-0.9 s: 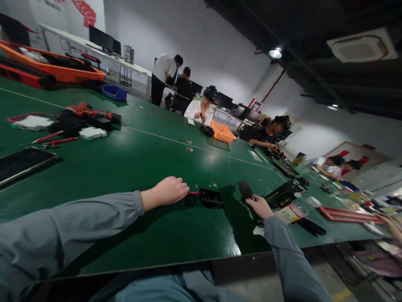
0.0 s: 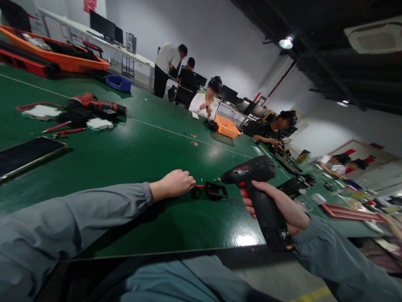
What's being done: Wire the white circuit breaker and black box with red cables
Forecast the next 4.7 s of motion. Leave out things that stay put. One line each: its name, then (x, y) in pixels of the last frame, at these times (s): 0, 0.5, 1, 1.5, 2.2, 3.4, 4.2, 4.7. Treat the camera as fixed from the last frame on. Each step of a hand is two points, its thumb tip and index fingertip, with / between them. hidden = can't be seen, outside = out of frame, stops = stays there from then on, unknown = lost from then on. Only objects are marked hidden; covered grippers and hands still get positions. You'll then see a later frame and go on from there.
right hand: (249, 180)/(245, 194) (244, 181)/(241, 195) stops

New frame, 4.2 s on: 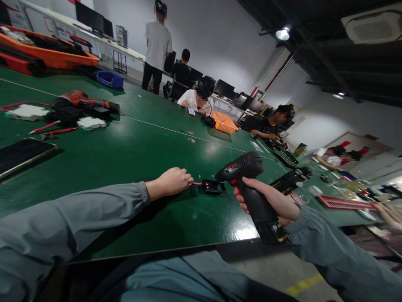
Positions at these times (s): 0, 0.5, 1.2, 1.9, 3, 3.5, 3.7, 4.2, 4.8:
black cordless drill: (252, 186) (252, 186) (252, 186) (252, 187) (257, 188) (252, 186) (250, 187) (238, 179) (241, 183)
right hand: (239, 178)/(236, 192) (239, 178)/(237, 191) (239, 178)/(237, 192) (239, 178)/(237, 193) (244, 182)/(237, 189) (244, 190)/(245, 188) (242, 187)/(246, 190) (234, 181)/(239, 183) (232, 191)/(232, 181)

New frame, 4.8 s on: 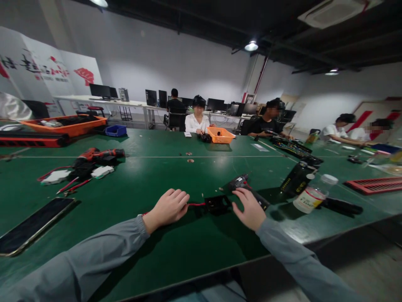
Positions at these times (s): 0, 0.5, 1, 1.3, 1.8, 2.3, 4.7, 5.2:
small black box: (217, 205) (212, 203) (197, 192) (188, 187) (164, 173) (147, 163) (142, 157) (142, 157)
white circuit breaker: hidden (176, 205) (164, 194) (156, 189) (134, 179) (121, 172) stops
short red cable: (197, 205) (191, 204) (178, 192) (169, 187) (147, 175) (133, 167) (130, 164) (129, 165)
left hand: (188, 204)/(188, 199) (170, 208)/(179, 197) (160, 198)/(167, 187) (153, 192)/(157, 182) (133, 183)/(135, 172) (123, 175)/(119, 166) (126, 172)/(122, 168) (122, 175)/(119, 168)
right hand: (236, 202)/(233, 192) (224, 210)/(214, 201) (205, 200)/(198, 190) (194, 194)/(188, 183) (169, 178)/(166, 170) (153, 167)/(150, 160) (173, 246)/(167, 249) (173, 249)/(168, 250)

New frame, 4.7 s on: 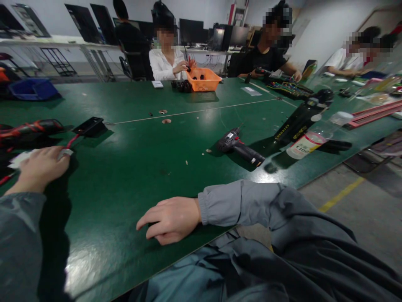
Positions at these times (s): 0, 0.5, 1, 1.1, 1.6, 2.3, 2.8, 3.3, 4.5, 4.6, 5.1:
white circuit breaker: (65, 154) (62, 156) (62, 156) (62, 156) (60, 156) (57, 159) (52, 160) stops
left hand: (71, 153)/(65, 148) (67, 158)/(59, 150) (65, 159)/(61, 152) (64, 160)/(61, 152) (66, 160)/(62, 151) (73, 159)/(53, 152) (68, 166)/(44, 162) (119, 159)/(112, 147) (209, 175)/(214, 161) (211, 180)/(217, 167) (131, 170)/(128, 156)
right hand: (154, 235)/(148, 237) (154, 238)/(150, 238) (154, 238)/(150, 238) (154, 238)/(150, 238) (154, 239)/(151, 239) (154, 238)/(150, 238) (154, 240)/(151, 239) (154, 241)/(150, 240) (156, 260)/(151, 257) (157, 262)/(152, 258) (172, 201)/(166, 199)

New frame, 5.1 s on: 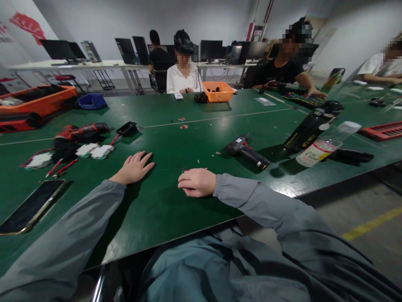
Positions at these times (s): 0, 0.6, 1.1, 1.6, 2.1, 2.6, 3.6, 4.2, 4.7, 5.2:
white circuit breaker: (102, 152) (102, 152) (102, 152) (102, 152) (102, 152) (105, 150) (191, 176) stops
short red cable: (115, 140) (115, 140) (115, 140) (115, 140) (115, 140) (115, 140) (115, 140) (117, 138) (111, 141) (133, 151)
left hand: (154, 163)/(152, 153) (153, 164)/(152, 153) (153, 164)/(152, 153) (153, 164)/(152, 154) (151, 161)/(151, 153) (113, 154)/(104, 148) (188, 189)/(197, 174) (122, 139)/(111, 136) (112, 145)/(104, 147) unknown
right hand: (184, 189)/(180, 187) (193, 157)/(194, 162) (191, 159)/(196, 163) (193, 154)/(198, 160) (194, 157)/(195, 163) (194, 159)/(195, 163) (197, 150)/(199, 155) (197, 154)/(198, 157) stops

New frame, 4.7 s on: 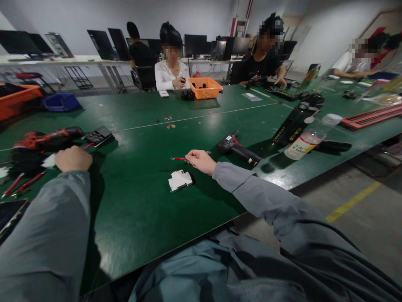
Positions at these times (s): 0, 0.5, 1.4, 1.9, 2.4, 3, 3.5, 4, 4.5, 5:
short red cable: (87, 147) (112, 157) (178, 184) (181, 186) (176, 182) (176, 178) stops
right hand: (185, 156)/(186, 160) (185, 157)/(185, 161) (189, 161)/(187, 159) (185, 163)/(185, 163) (181, 185)/(183, 183) (187, 176)/(187, 174) (191, 175)/(189, 172) (192, 169)/(189, 170) stops

